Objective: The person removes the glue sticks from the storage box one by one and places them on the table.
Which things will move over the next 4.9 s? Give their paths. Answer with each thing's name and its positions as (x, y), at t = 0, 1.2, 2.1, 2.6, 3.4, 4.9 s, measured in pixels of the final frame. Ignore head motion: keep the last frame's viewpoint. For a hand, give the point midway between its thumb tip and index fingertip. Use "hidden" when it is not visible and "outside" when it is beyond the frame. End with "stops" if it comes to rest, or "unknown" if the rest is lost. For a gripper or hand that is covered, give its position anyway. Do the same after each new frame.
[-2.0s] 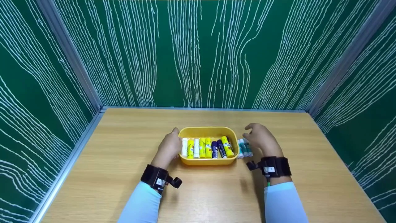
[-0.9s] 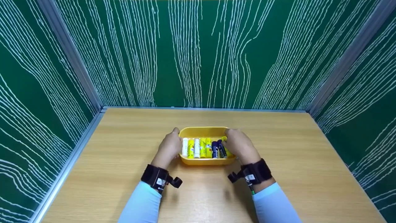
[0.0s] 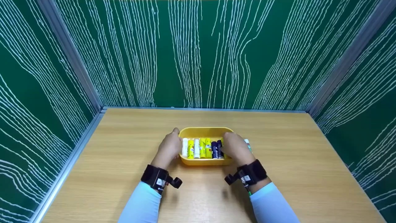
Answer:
yellow glue stick: hidden (231, 137) (254, 135) (256, 142) (253, 146) (253, 148)
right hand: (229, 143) (237, 131) (259, 128) (261, 135) (259, 141) (244, 128)

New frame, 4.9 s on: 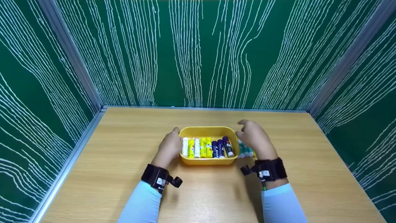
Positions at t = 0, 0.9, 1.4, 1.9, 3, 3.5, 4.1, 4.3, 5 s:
dark purple glue stick: (228, 146) hidden hidden (220, 142) (233, 129) (250, 126) (262, 132) (263, 136) (260, 144)
right hand: (245, 127) (230, 143) (229, 141) (228, 140) (240, 126) (257, 121) (270, 126) (271, 129) (268, 140)

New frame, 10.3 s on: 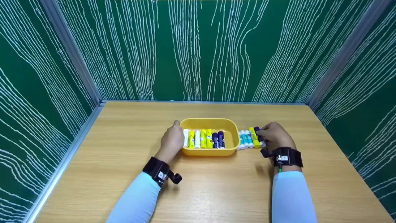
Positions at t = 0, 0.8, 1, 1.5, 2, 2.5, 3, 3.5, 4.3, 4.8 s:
dark purple glue stick: (221, 140) (221, 140) (221, 140) (221, 140) (221, 140) (219, 137) (218, 136) (219, 134) (235, 125) (255, 120)
right hand: (267, 132) (268, 120) (256, 115) (231, 125) (227, 131) (225, 136) (223, 135) (224, 134) (240, 116) (261, 112)

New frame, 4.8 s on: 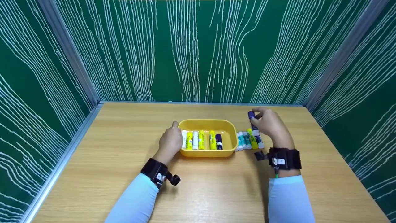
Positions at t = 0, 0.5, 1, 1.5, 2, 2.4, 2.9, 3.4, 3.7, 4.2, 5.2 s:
dark purple glue stick: (253, 122) (265, 128) (265, 135) (263, 137) stops
right hand: (259, 114) (272, 119) (272, 127) (270, 130) (271, 130) (271, 128) (273, 127) (268, 116) (253, 114) (229, 128) (219, 141)

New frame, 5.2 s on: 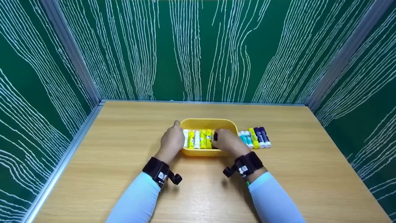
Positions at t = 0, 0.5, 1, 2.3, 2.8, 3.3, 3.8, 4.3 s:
dark purple glue stick: (216, 138) (217, 137) (218, 134) (274, 126) (271, 135) stops
right hand: (221, 140) (221, 138) (224, 132) (282, 119) (279, 130) unknown

